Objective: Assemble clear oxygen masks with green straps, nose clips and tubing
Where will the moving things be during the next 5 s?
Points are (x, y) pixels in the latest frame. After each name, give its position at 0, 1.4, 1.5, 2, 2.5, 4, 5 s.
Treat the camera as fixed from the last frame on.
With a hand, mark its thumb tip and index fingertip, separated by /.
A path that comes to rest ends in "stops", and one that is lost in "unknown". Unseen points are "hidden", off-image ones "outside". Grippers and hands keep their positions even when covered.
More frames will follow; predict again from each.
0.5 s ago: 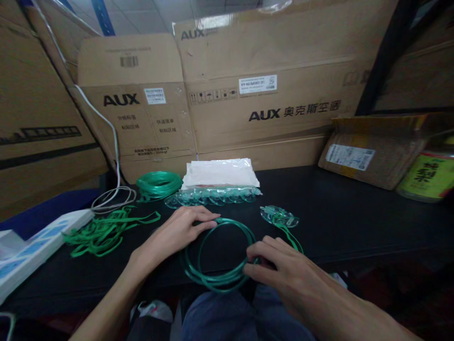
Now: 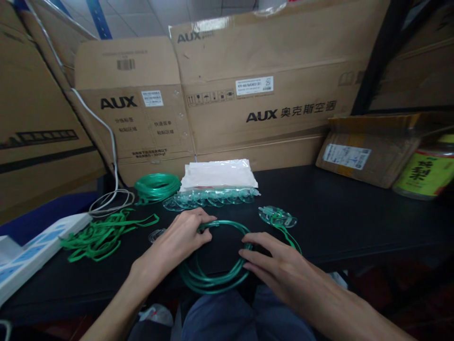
coil of green tubing: (216, 257) (176, 182) (156, 170) (156, 179) hidden hidden hidden
clear oxygen mask: (277, 217) (277, 217) (277, 217) (277, 217) (277, 217) (239, 213) (244, 220)
green elastic strap: (290, 238) (290, 238) (290, 238) (290, 238) (290, 238) (230, 250) (237, 255)
left hand: (206, 231)/(218, 221) (150, 175)/(157, 175) (135, 166)/(141, 164) (150, 174)/(145, 177) unknown
right hand: (248, 262)/(239, 259) (257, 212)/(259, 214) (269, 203)/(270, 206) (298, 198)/(296, 201) (293, 202)/(290, 205) (236, 223)/(234, 207) (241, 218)/(240, 220)

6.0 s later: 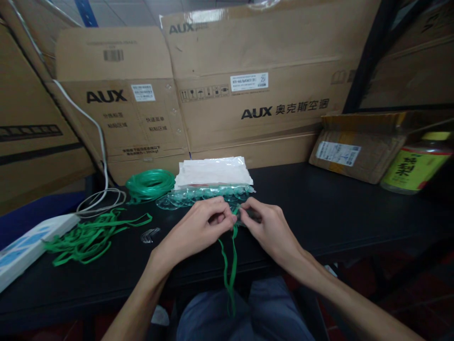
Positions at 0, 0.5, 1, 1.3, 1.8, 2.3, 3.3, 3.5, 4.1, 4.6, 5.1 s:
clear oxygen mask: (239, 214) (239, 207) (240, 204) (243, 207) (243, 206) (242, 207) (242, 207) (241, 207) (241, 208) (242, 207) (255, 199)
green elastic strap: (230, 260) (246, 254) (240, 249) (238, 249) (240, 249) (240, 251) (243, 252) (240, 256) (237, 268) (239, 257) (234, 279)
left hand: (234, 216)/(229, 230) (238, 212)/(228, 230) (231, 209)/(229, 218) (231, 209)/(228, 217) (230, 212)/(228, 221) (229, 214)/(227, 224) (230, 215)/(225, 231) (230, 214)/(225, 230) (233, 224)/(227, 238) (231, 215)/(229, 229) (242, 241)/(238, 256)
right hand: (241, 211)/(242, 218) (245, 208)/(239, 203) (236, 214)/(237, 193) (235, 218)/(238, 191) (239, 217)/(237, 192) (238, 217)/(238, 197) (239, 216)/(238, 198) (237, 218)/(236, 199) (239, 219)/(238, 200) (237, 216)/(242, 196) (246, 204)/(255, 189)

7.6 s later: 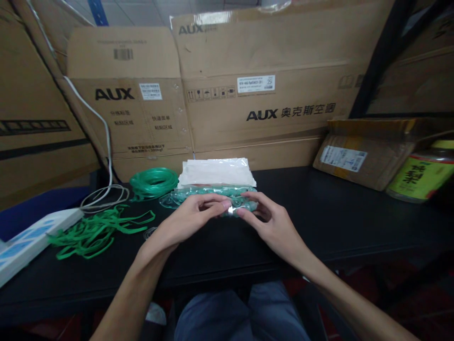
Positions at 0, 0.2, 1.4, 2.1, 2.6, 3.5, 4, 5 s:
clear oxygen mask: (240, 206) (242, 206) (242, 218) (246, 216) (247, 213) (249, 214) (245, 217) (248, 210)
small metal nose clip: (231, 209) (233, 207) (235, 212) (241, 204) (241, 203) (243, 204) (239, 206) (233, 205)
left hand: (233, 204)/(235, 208) (233, 207)/(235, 206) (237, 210)/(237, 208) (238, 207)/(236, 211) (241, 209)/(239, 213) (244, 211)/(244, 218) (242, 211)/(240, 202) (237, 214)/(238, 197)
right hand: (238, 211)/(239, 198) (239, 209)/(240, 200) (239, 215)/(234, 213) (243, 209)/(237, 210) (243, 206)/(235, 198) (246, 208)/(236, 202) (242, 208)/(233, 206) (241, 216)/(240, 202)

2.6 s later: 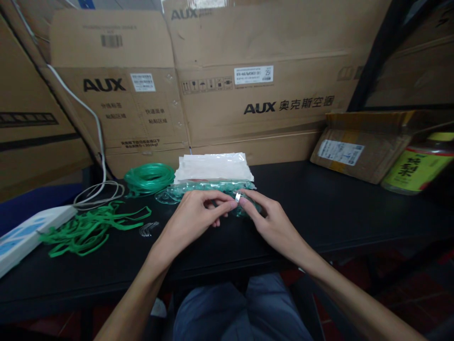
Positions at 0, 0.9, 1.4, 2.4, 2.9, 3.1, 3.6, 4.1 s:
small metal nose clip: (238, 197) (240, 198) (235, 200) (229, 199) stops
left hand: (237, 203)/(236, 207) (241, 205)/(241, 212) (239, 205)/(237, 197) (234, 208)/(235, 191) (234, 210)/(237, 195) (235, 211)/(236, 193) (235, 208)/(234, 196) (232, 208)/(232, 192)
right hand: (240, 200)/(232, 192) (242, 203)/(233, 196) (238, 203)/(230, 200) (238, 210)/(236, 196) (237, 204)/(235, 199) stops

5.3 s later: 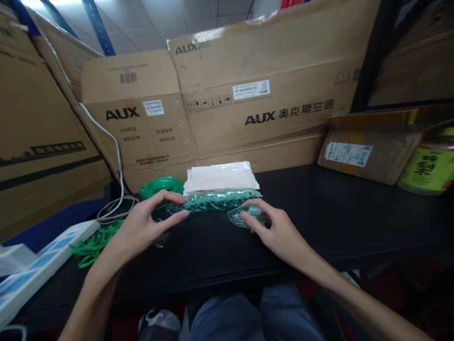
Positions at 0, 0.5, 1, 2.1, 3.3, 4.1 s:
clear oxygen mask: (245, 217) (241, 221) (241, 222) (242, 185) (249, 195) (251, 199)
left hand: (187, 214)/(182, 208) (173, 245)/(168, 242) (171, 249)/(175, 230) (242, 176)/(242, 181) (241, 196)/(241, 189) (241, 201)/(242, 193)
right hand: (242, 214)/(241, 210) (239, 219)/(237, 213) (239, 220)/(236, 213) (248, 178)/(243, 175) (255, 186)/(253, 188) (256, 194)/(255, 197)

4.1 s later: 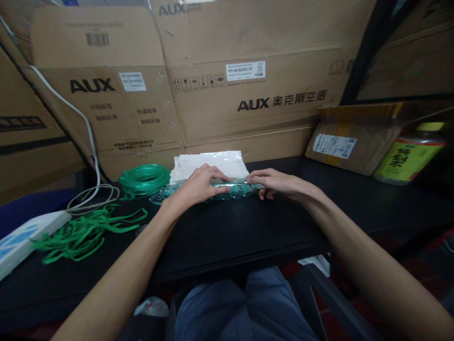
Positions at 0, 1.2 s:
left hand: (230, 190)/(232, 181) (227, 177)/(228, 177)
right hand: (246, 182)/(245, 186) (247, 168)/(248, 179)

